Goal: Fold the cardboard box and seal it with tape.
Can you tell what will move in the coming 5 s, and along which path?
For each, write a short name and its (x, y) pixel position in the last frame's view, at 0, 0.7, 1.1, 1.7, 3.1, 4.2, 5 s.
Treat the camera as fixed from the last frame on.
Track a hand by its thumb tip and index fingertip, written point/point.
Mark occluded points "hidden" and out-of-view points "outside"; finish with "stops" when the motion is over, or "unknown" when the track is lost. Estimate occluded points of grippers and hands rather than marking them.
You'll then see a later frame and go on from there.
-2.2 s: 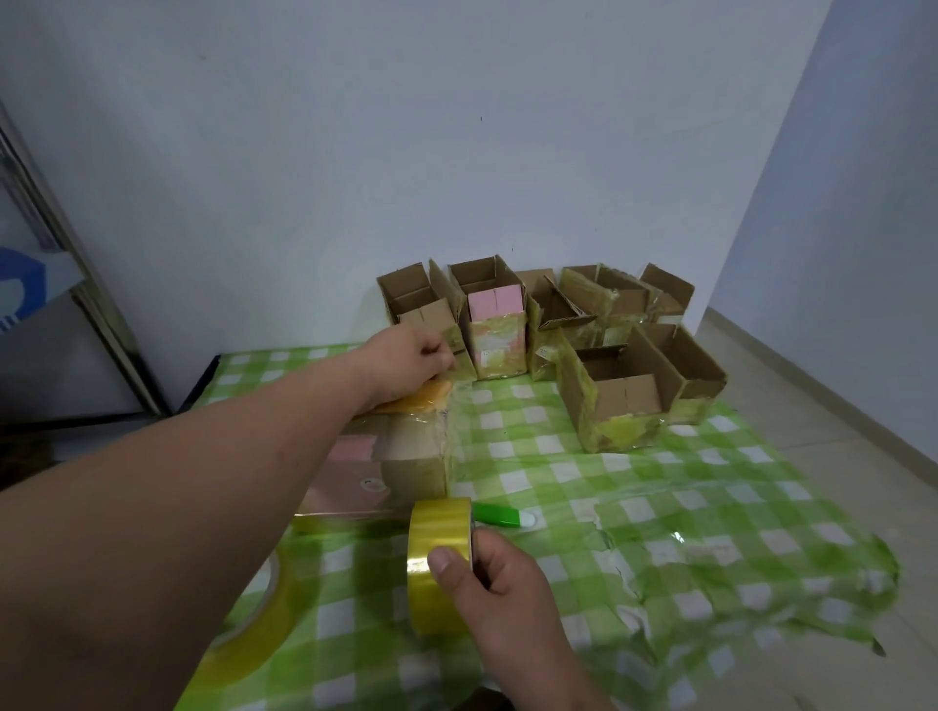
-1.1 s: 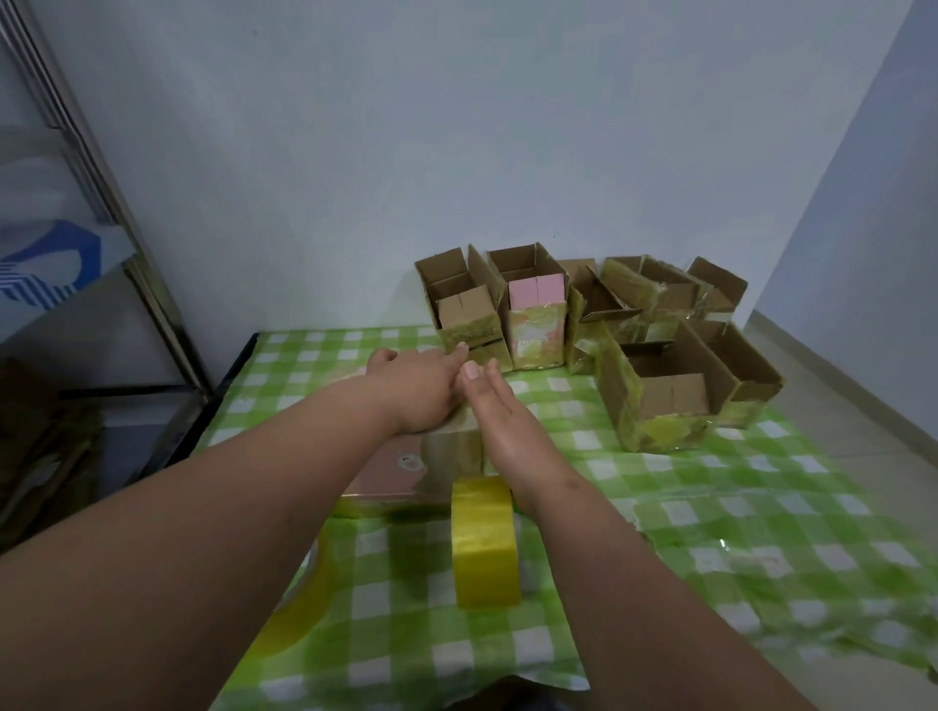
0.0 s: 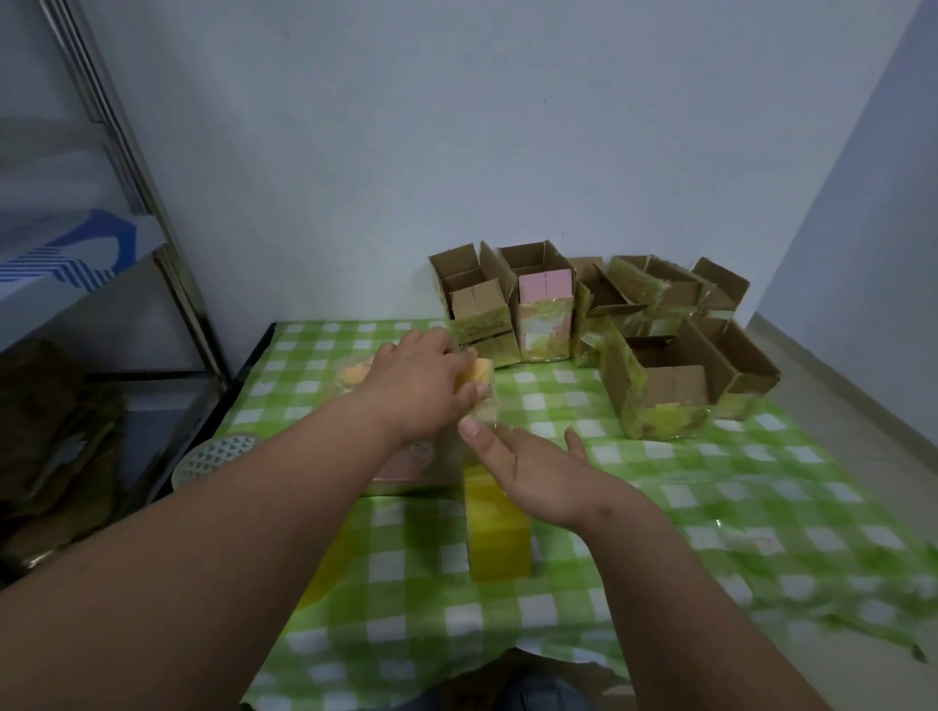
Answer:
pink and brown taped cardboard box: (422, 447) (405, 411) (418, 410) stops
green utility knife: (541, 488) (543, 491) (568, 491) (559, 434) (512, 442) hidden hidden
left hand: (485, 381)/(476, 351) (488, 427)/(455, 391) (496, 432)/(467, 392) (487, 442)/(479, 452) (479, 447)/(484, 451) (483, 449)/(485, 460) (485, 451)/(452, 428)
right hand: (469, 417)/(476, 421) (549, 498)/(535, 476) (585, 507)/(578, 491) (564, 439)/(563, 437) (497, 434)/(496, 434) (500, 447)/(498, 457) (499, 431)/(495, 444)

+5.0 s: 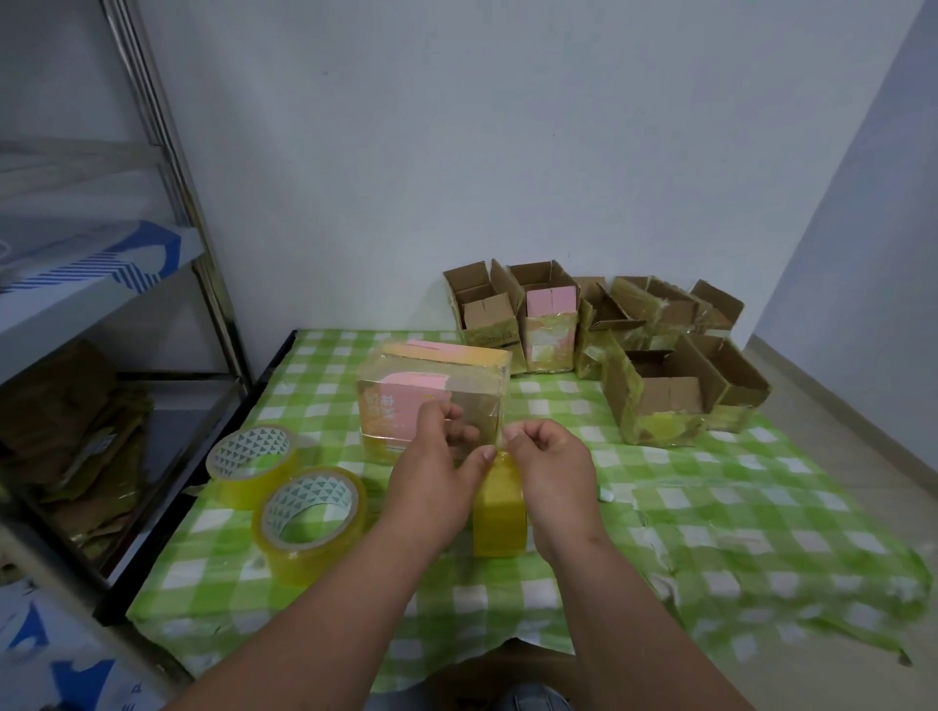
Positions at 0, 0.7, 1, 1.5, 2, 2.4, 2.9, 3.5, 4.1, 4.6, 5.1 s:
yellow packing tape roll: (498, 506) (499, 500) (494, 509) (474, 508) (453, 523) (459, 515) (468, 516) stops
left hand: (492, 444)/(464, 420) (477, 443)/(484, 452) (477, 436)/(480, 448) (431, 451)/(430, 459) (412, 437)/(428, 407) (404, 385)/(399, 344) (419, 389)/(410, 362) (422, 392)/(415, 364) (405, 382)/(351, 354) (376, 364)/(369, 345) (391, 361)/(405, 362)
right hand: (506, 426)/(502, 437) (487, 453)/(486, 434) (483, 442)/(484, 429) (452, 466)/(465, 445) (422, 503)/(423, 483) (426, 507)/(428, 503) (489, 400)/(515, 359) (499, 404)/(509, 359) (496, 417)/(504, 388) (497, 373)/(510, 340) (493, 367)/(511, 334)

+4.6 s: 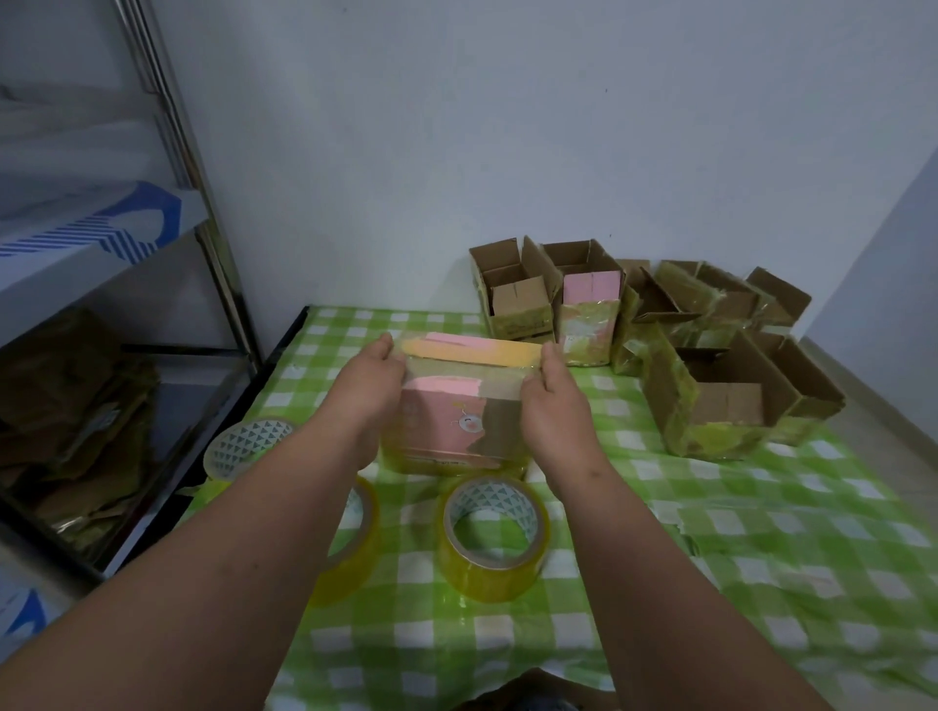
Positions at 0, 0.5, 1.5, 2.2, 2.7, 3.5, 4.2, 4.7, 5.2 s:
pink and brown taped cardboard box: (463, 403) (465, 409) (467, 413) (475, 408) (474, 407) (479, 367) (458, 375) (449, 398) (454, 396)
left hand: (395, 354)/(386, 331) (411, 351)/(427, 353) (488, 383)/(440, 331) (444, 376)/(411, 359) (425, 364)/(435, 366) (414, 357)/(414, 336) (393, 413)/(395, 364) (418, 381)/(399, 362) (434, 366)/(416, 375)
right hand: (533, 372)/(548, 334) (528, 365)/(549, 327) (488, 382)/(514, 337) (481, 406)/(555, 332) (514, 363)/(560, 340) (549, 359)/(549, 330) (521, 405)/(519, 371) (493, 407)/(512, 366) (500, 377)/(503, 389)

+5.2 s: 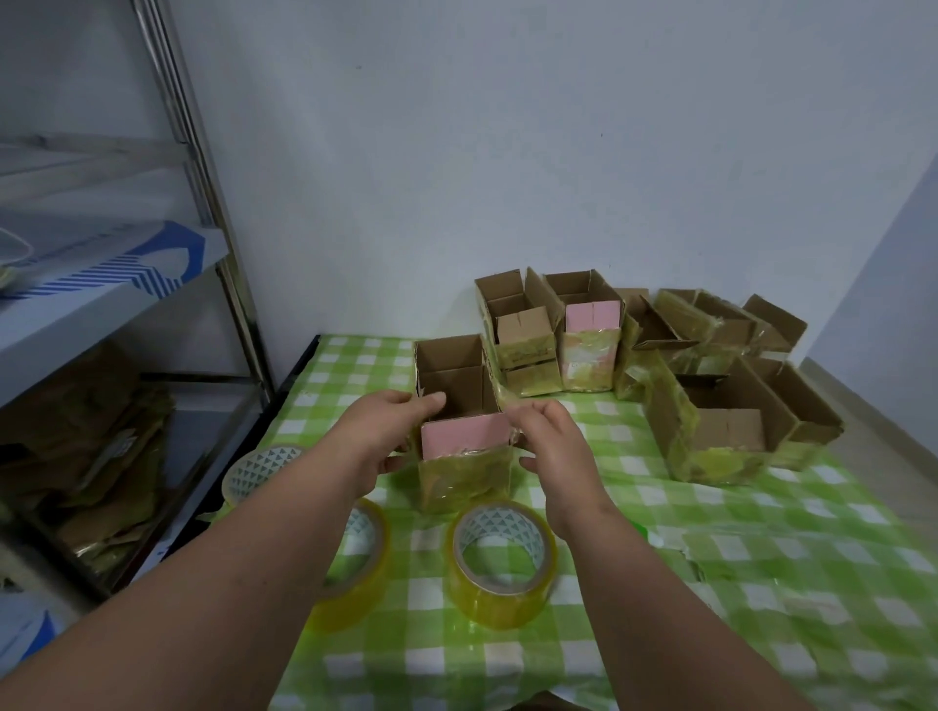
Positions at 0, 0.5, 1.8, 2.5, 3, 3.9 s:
pink and brown taped cardboard box: (462, 425) (457, 421) (447, 349) (448, 340) (441, 339) (450, 310)
left hand: (441, 395)/(424, 404) (397, 389)/(385, 380) (435, 353)/(385, 307) (429, 339)/(415, 339) (424, 339)/(402, 340) (486, 359)/(491, 311)
right hand: (505, 405)/(508, 417) (511, 393)/(501, 407) (537, 382)/(576, 357) (552, 384)/(574, 362) (561, 383)/(586, 355) (606, 370)/(604, 351)

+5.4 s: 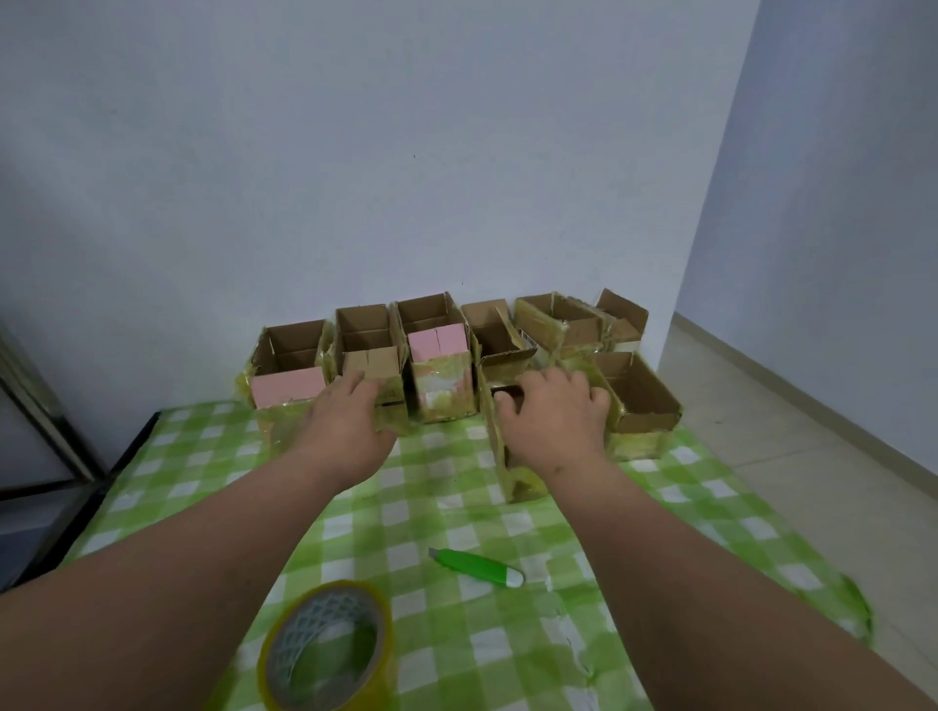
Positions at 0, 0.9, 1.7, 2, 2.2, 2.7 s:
narrow open brown box with yellow tape: (638, 403) (638, 403) (616, 395) (626, 394) (616, 397) (609, 399)
left hand: (393, 424)/(380, 372) (503, 345)/(500, 353) (558, 432)/(527, 389) (533, 469)/(519, 425) (531, 461)/(518, 425) (552, 449)/(530, 398)
right hand: (502, 387)/(518, 386) (554, 346)/(548, 339) (598, 382)/(600, 389) (616, 420)/(617, 421) (633, 429)/(605, 424) (620, 440)/(596, 396)

